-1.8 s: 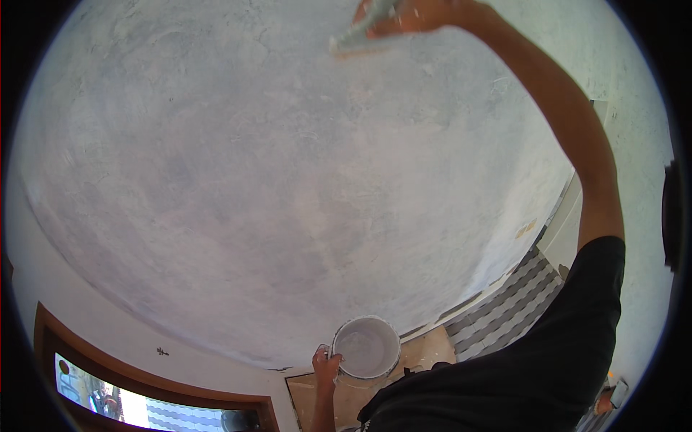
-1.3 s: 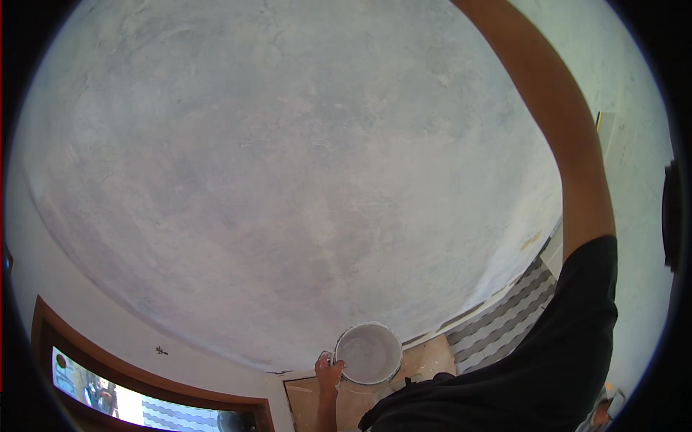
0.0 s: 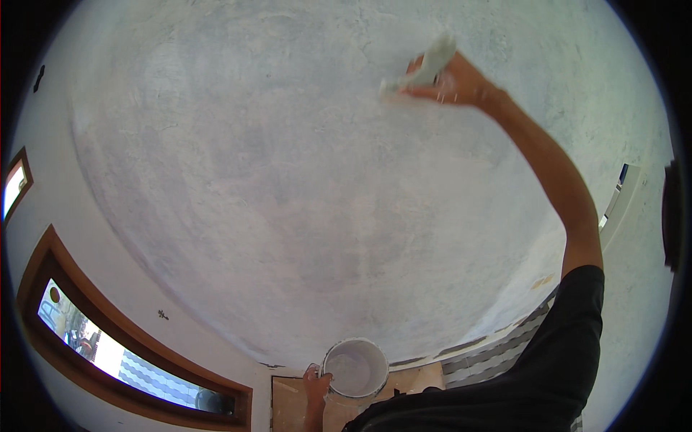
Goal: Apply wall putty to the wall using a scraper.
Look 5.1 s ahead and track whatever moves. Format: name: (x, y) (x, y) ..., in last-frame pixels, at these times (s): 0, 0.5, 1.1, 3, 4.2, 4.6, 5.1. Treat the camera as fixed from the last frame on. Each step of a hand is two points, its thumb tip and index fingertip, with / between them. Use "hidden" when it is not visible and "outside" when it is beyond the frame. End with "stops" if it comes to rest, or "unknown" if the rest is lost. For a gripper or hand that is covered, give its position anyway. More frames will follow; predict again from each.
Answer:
white and blue paint bucket: (356, 367) (356, 367) (359, 369) (357, 367) (371, 361) (367, 359) (365, 359)
wide pale green paint brush: (417, 75) (386, 27) (385, 104) hidden (424, 355) (381, 367) (370, 354)
left hand: (329, 377)/(319, 374) (330, 377)/(320, 376) (334, 379)/(325, 378) (336, 381)/(327, 382) (349, 366)/(341, 365) (348, 366)/(343, 364) (350, 365)/(346, 362)
right hand: (405, 96)/(410, 72) (387, 25)/(384, 11) (378, 125)/(381, 108) unknown

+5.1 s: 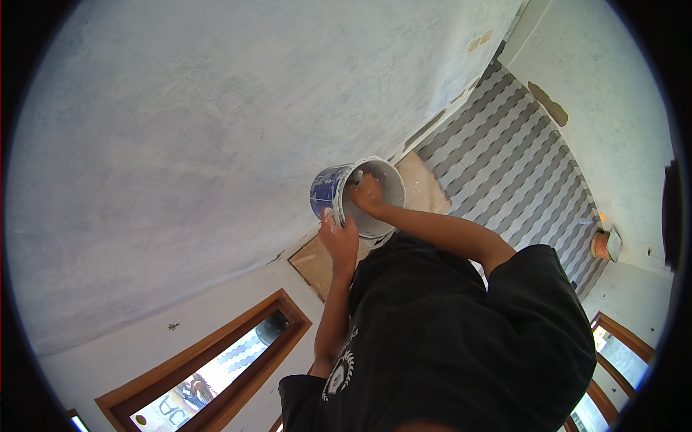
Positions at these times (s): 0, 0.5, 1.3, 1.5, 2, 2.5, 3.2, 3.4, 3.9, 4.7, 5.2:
white and blue paint bucket: (355, 195) (356, 194) (353, 193) (353, 195) (353, 196) (345, 196) (356, 179) stops
wide pale green paint brush: (354, 184) (340, 194) (341, 188) (340, 199) (338, 203) (359, 184) (401, 165) (410, 167) (411, 164) hidden outside
left hand: (345, 215)/(337, 214) (337, 215)/(330, 212) (328, 221)/(319, 224) (327, 222)/(319, 225) (328, 221)/(320, 223) (324, 221)/(314, 228) (329, 202)/(318, 204) (335, 196)/(324, 197) stops
right hand: (349, 187)/(357, 184) (344, 205)/(335, 191) (348, 199)/(335, 192) (350, 209)/(339, 195) (340, 212)/(342, 202) (356, 176)/(357, 178) (410, 157)/(409, 152) (415, 162)/(417, 157) (422, 158)/(425, 154) unknown

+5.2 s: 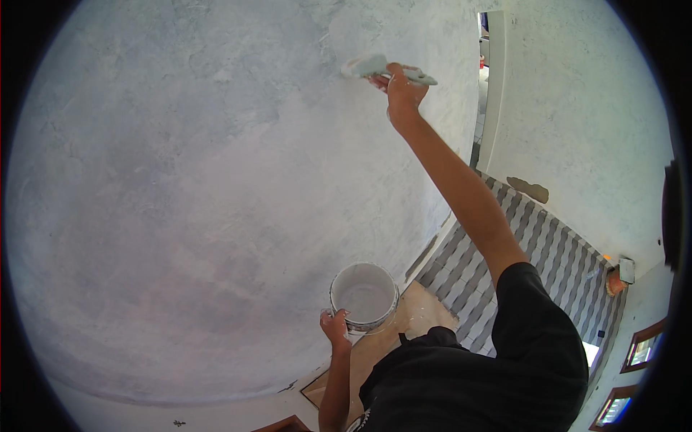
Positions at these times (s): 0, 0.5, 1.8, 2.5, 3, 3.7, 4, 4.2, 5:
white and blue paint bucket: (363, 295) (365, 299) (364, 300) (362, 302) (360, 307) stops
wide pale green paint brush: (386, 70) (368, 38) (384, 61) outside (373, 77) outside (381, 103) (375, 81) (375, 108)
left hand: (342, 311)/(335, 311) (344, 314)/(338, 315) (339, 313)/(334, 314) (342, 317)/(335, 320) (341, 324)/(335, 328) (336, 325)/(329, 328) stops
right hand: (389, 62)/(395, 64) (373, 32)/(382, 33) (383, 49)/(392, 52) outside (383, 88)/(372, 77) outside (392, 109)/(375, 105) (387, 86)/(367, 79) (384, 114)/(366, 109)

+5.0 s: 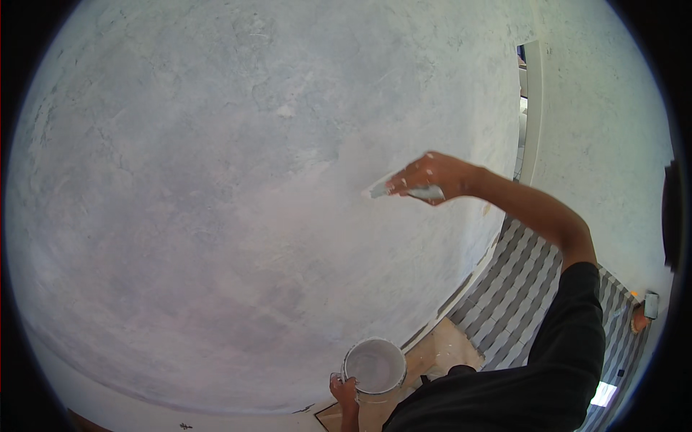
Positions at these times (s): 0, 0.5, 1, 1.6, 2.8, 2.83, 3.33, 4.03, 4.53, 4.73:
wide pale green paint brush: (400, 188) (370, 144) (329, 90) (343, 138) hidden hidden (237, 6) hidden hidden hidden
left hand: (353, 380)/(344, 380) (356, 380)/(347, 382) (355, 380)/(346, 382) (357, 381)/(348, 384) (367, 385)/(356, 391) (367, 383)/(355, 388) (369, 377)/(357, 383) (375, 385)/(366, 392) (373, 390)/(368, 398) (375, 393)/(367, 402)
right hand: (410, 193)/(390, 190) outside (341, 92)/(313, 89) (361, 156)/(345, 152) outside outside (252, 10)/(238, 3) unknown

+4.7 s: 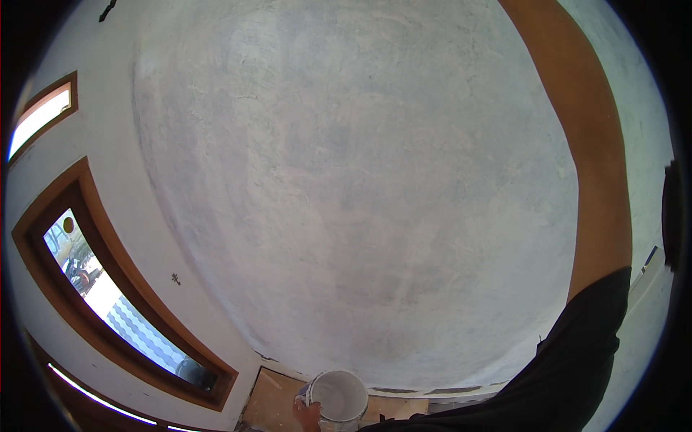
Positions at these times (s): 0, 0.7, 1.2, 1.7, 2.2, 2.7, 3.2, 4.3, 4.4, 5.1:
white and blue paint bucket: (336, 396) (331, 396) (329, 408) (310, 399) (323, 388) (325, 386) (349, 384) (378, 380) (381, 379) (371, 378)
wide pale green paint brush: hidden (344, 102) (348, 269) (351, 362) (341, 380) (337, 385) (384, 383) (412, 385) (411, 385) (419, 376)
left hand: (317, 401)/(305, 401) (311, 406)/(298, 402) (309, 418)/(293, 411) (293, 412)/(285, 412) (313, 406)/(305, 403) (312, 404)/(303, 405) (321, 398)/(314, 399) (349, 388)/(341, 386) (351, 388)/(343, 386) (342, 386)/(336, 385)
right hand: outside (366, 106)/(352, 94) (351, 285)/(342, 275) (352, 353)/(350, 353) (333, 379)/(337, 378) (341, 378)/(340, 379) (392, 382)/(392, 378) (413, 391)/(412, 383) (409, 389)/(408, 382) (421, 380)/(422, 374)

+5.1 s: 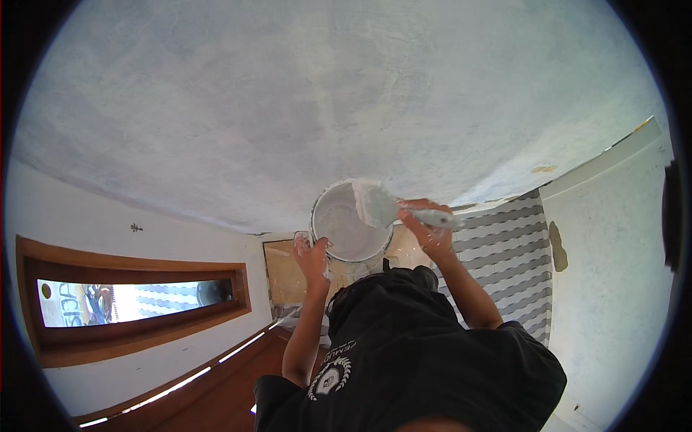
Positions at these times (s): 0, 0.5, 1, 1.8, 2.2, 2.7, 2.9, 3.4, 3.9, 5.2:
white and blue paint bucket: (351, 220) (356, 218) (350, 223) (338, 226) (338, 220) (325, 233) (320, 235) stops
wide pale green paint brush: (400, 211) (440, 129) (397, 127) (409, 164) (409, 122) hidden hidden hidden hidden hidden
left hand: (324, 240)/(318, 241) (326, 238)/(316, 236) (321, 242)/(311, 242) (313, 248)/(305, 250) (316, 240)/(304, 238) (307, 253)/(296, 253) (306, 257)/(296, 259) (302, 261)/(291, 261) (303, 261)/(295, 262) (306, 262)/(301, 256)
right hand: (404, 216)/(403, 208) (440, 135)/(444, 128) (391, 133)/(394, 124) (415, 166)/(415, 159) (426, 120)/(422, 110) unknown

